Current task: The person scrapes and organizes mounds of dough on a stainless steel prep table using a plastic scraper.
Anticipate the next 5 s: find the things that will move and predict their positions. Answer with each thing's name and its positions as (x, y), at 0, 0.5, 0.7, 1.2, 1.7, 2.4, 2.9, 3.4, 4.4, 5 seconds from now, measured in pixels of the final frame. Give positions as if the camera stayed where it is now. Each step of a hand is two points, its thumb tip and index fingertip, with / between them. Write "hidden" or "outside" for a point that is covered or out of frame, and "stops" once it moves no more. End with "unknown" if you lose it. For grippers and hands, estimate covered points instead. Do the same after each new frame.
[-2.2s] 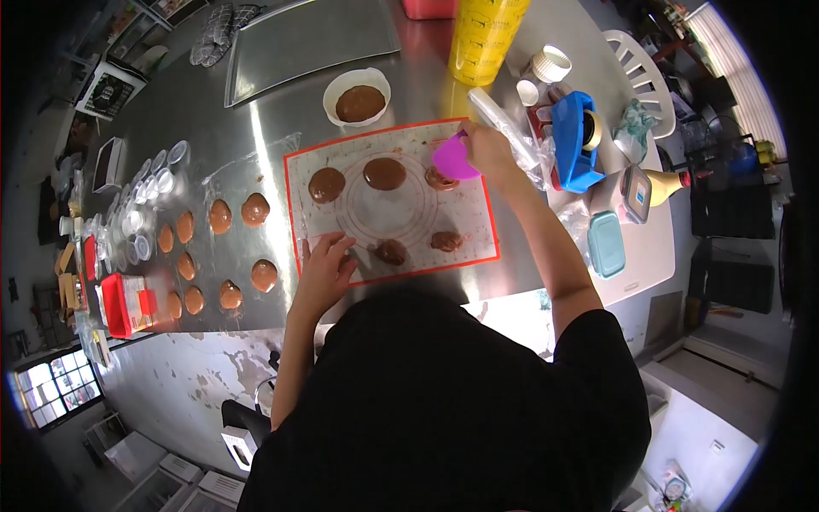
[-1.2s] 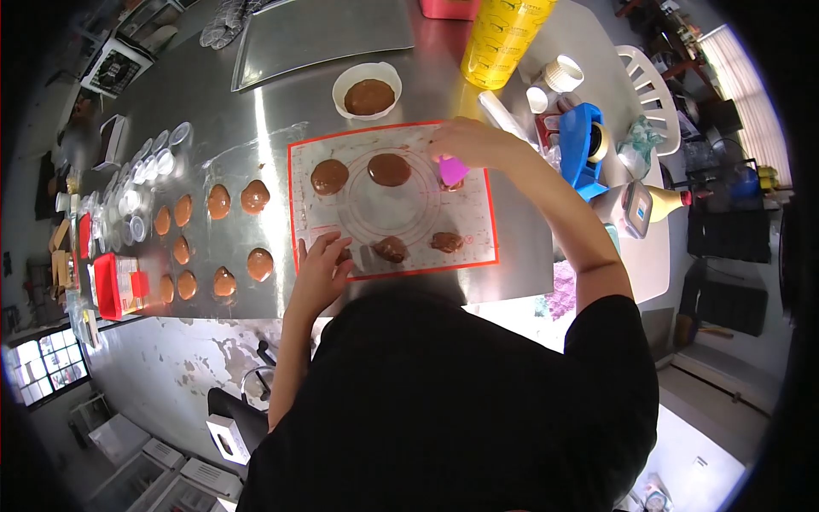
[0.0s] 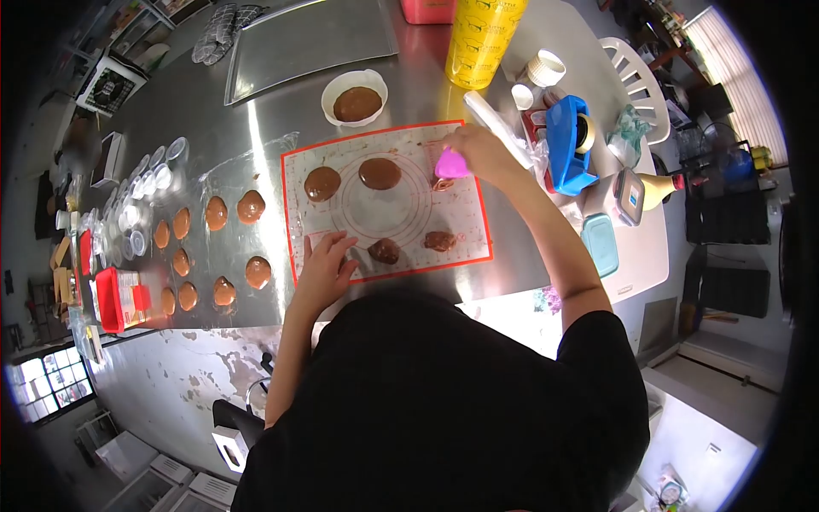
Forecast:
purple plastic scraper: (452, 164) (462, 161) (458, 171) (469, 187) (483, 184) (442, 153) (400, 151) (353, 160) (403, 149) (404, 166)
left hand: (350, 263)/(354, 242) (352, 263)/(356, 241) (346, 268)/(351, 246) (332, 270)/(337, 247) (320, 269)/(325, 249) (312, 259)/(316, 238) (307, 252)/(310, 230) (310, 250)/(313, 228) (302, 251)/(304, 228) (303, 250)/(306, 228)
right hand: (459, 151)/(447, 144) (478, 148)/(476, 141) (476, 156)/(476, 151) (491, 176)/(497, 173) (501, 175)/(506, 172) (461, 143)/(467, 138) (412, 133)/(414, 127) (359, 149)/(351, 145) (417, 138)/(416, 131) (415, 148)/(415, 142)

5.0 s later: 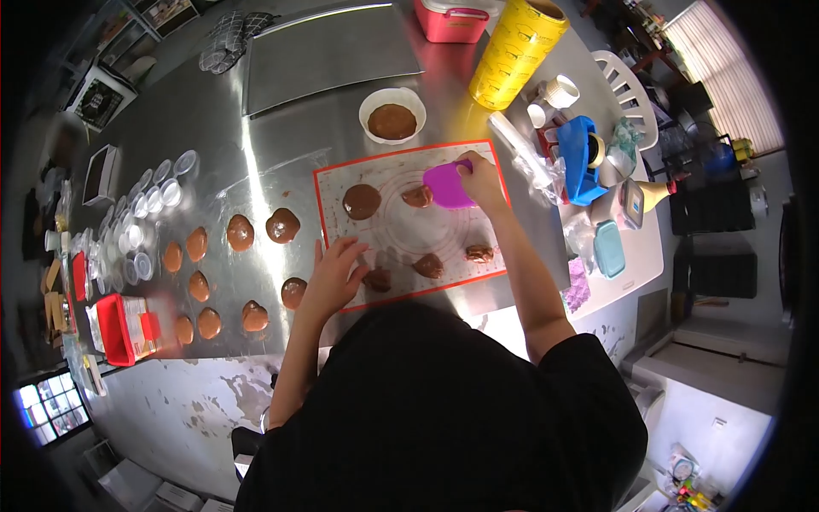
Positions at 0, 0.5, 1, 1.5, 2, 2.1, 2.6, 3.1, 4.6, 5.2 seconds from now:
purple plastic scraper: (448, 184) (430, 179) (420, 172) (404, 165) (405, 198) (395, 185) (391, 177) (348, 175) (365, 170) (348, 184)
right hand: (458, 168)/(457, 162) (443, 161)/(444, 155) (429, 157)/(431, 150) (414, 156)/(409, 149) (413, 192)/(409, 192) (404, 181)/(398, 180) (398, 158)/(399, 151) (346, 153)/(342, 151) (366, 149)/(363, 147) (334, 171)/(325, 172)

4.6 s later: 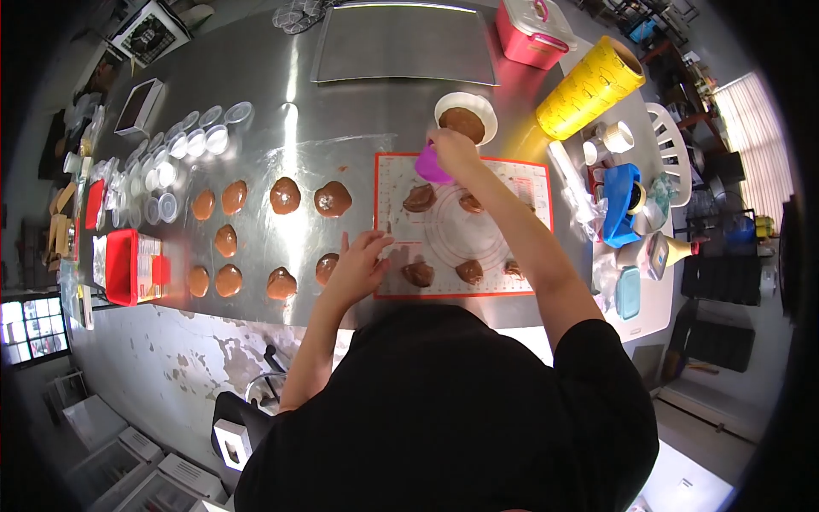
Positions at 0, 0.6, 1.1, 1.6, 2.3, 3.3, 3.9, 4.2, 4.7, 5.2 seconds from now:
purple plastic scraper: (433, 165) (412, 175) (420, 199) (438, 173) (448, 191) (415, 187) (444, 180) (448, 208) (451, 208) (437, 209)
left hand: (386, 262)/(391, 241) (383, 260)/(387, 238) (379, 264)/(384, 242) (395, 268)/(400, 247) (399, 270)/(405, 248) (386, 270)/(391, 249) (380, 271)/(383, 251) (386, 270)/(392, 247) (382, 272)/(386, 252) (381, 289)/(384, 269)
right hand: (438, 145)/(435, 143) (400, 158)/(391, 157) (430, 189)/(418, 190) (442, 161)/(437, 157) (458, 172)/(458, 168) (428, 171)/(426, 163) (451, 161)/(452, 156) (460, 192)/(465, 187) (468, 193)/(472, 189) (452, 210)/(456, 204)

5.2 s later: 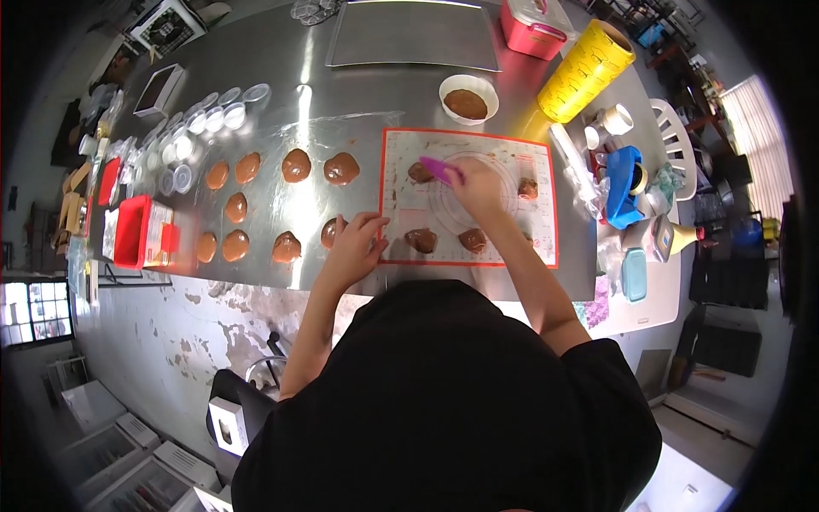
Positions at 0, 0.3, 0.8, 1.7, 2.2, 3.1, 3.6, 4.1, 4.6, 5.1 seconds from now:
purple plastic scraper: (439, 170) (421, 198) (414, 197) (437, 170) (403, 190) (366, 153) (326, 151) (321, 150) (330, 131) (322, 152)
brown dough mound: (342, 168) (342, 168) (342, 168) (342, 168) (342, 168) (342, 168) (328, 171) stops
left hand: (383, 242)/(386, 222) (384, 266)/(385, 245) (400, 285)/(398, 261) (372, 284)/(371, 261) (256, 253)/(258, 239) (239, 238)/(240, 229) (252, 226)/(253, 216) (253, 217)/(255, 206) (251, 210)/(253, 199) (249, 211)/(251, 200)
right hand: (453, 171)/(457, 166) (417, 224)/(411, 219) (403, 223)/(402, 219) (444, 156)/(443, 149) (415, 173)/(425, 172) (373, 139)/(381, 135) (324, 137)/(325, 132) (325, 134)/(325, 131) (328, 115)/(329, 112) (309, 142)/(306, 141)

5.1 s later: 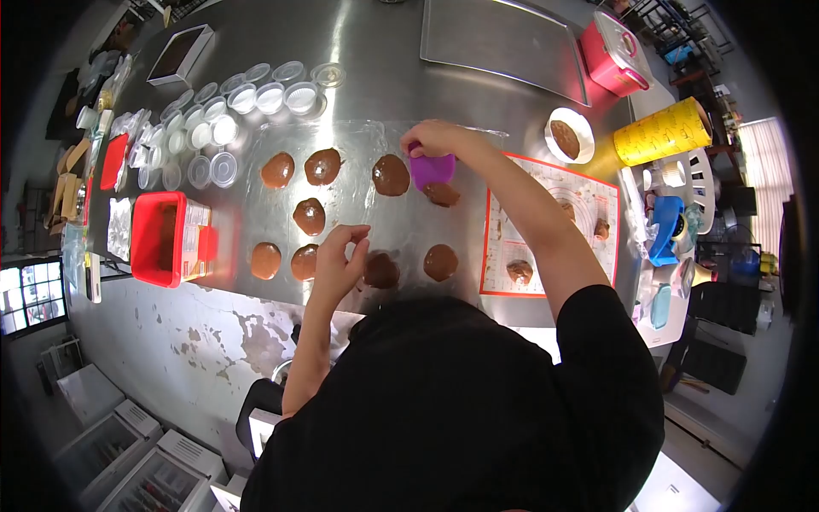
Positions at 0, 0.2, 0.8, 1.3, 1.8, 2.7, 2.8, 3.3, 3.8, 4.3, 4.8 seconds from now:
purple plastic scraper: (431, 169) (424, 183) (472, 182) (485, 181) (476, 194) (462, 191) (459, 199) (464, 186) (487, 211) (458, 234) (442, 264)
brown dough mound: (440, 262) (440, 262) (440, 262) (440, 262) (440, 262) (440, 262) (440, 262) (440, 262) (440, 262) (440, 264) (437, 282)
left hand: (364, 241)/(366, 228) (364, 242)/(365, 229) (376, 248)/(378, 234) (376, 250)/(379, 236) (379, 253)/(382, 238) (376, 251)/(378, 236) (377, 251)/(380, 237) (380, 252)/(382, 237) (373, 264)/(374, 248) (375, 280)/(378, 264) (356, 277)/(358, 262)
right hand: (417, 154)/(411, 152) (419, 173)/(412, 174) (478, 173)/(473, 166) (500, 165)/(500, 161) (495, 180)/(496, 177) (476, 185)/(470, 177) (475, 193)/(465, 184) (478, 182)/(470, 174) (501, 193)/(502, 187) (463, 211)/(462, 205) (446, 254)/(438, 249)

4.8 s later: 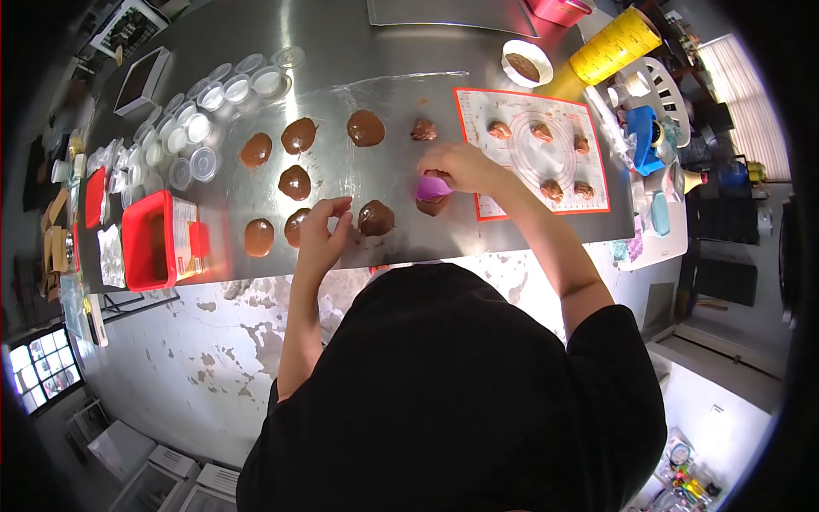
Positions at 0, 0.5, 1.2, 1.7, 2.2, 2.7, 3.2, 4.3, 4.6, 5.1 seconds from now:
purple plastic scraper: (433, 187) (459, 160) (439, 165) (454, 159) (467, 186) (446, 185) (439, 170) (422, 172) (409, 196) (437, 167)
left hand: (350, 214)/(348, 199) (362, 217)/(361, 203) (364, 224)/(363, 210) (365, 220)/(364, 206) (373, 213)/(374, 199) (373, 212)/(372, 198) (364, 216)/(362, 202) (365, 218)/(363, 203) (365, 201)/(363, 189) (358, 211)/(356, 198)
right hand: (434, 176)/(425, 173) (458, 140)/(456, 136) (429, 145)/(425, 142) (446, 145)/(441, 141) (471, 166)/(468, 161) (450, 165)/(450, 160) (439, 148)/(437, 144) (419, 158)/(408, 156) (414, 187)/(404, 187) (440, 158)/(431, 151)

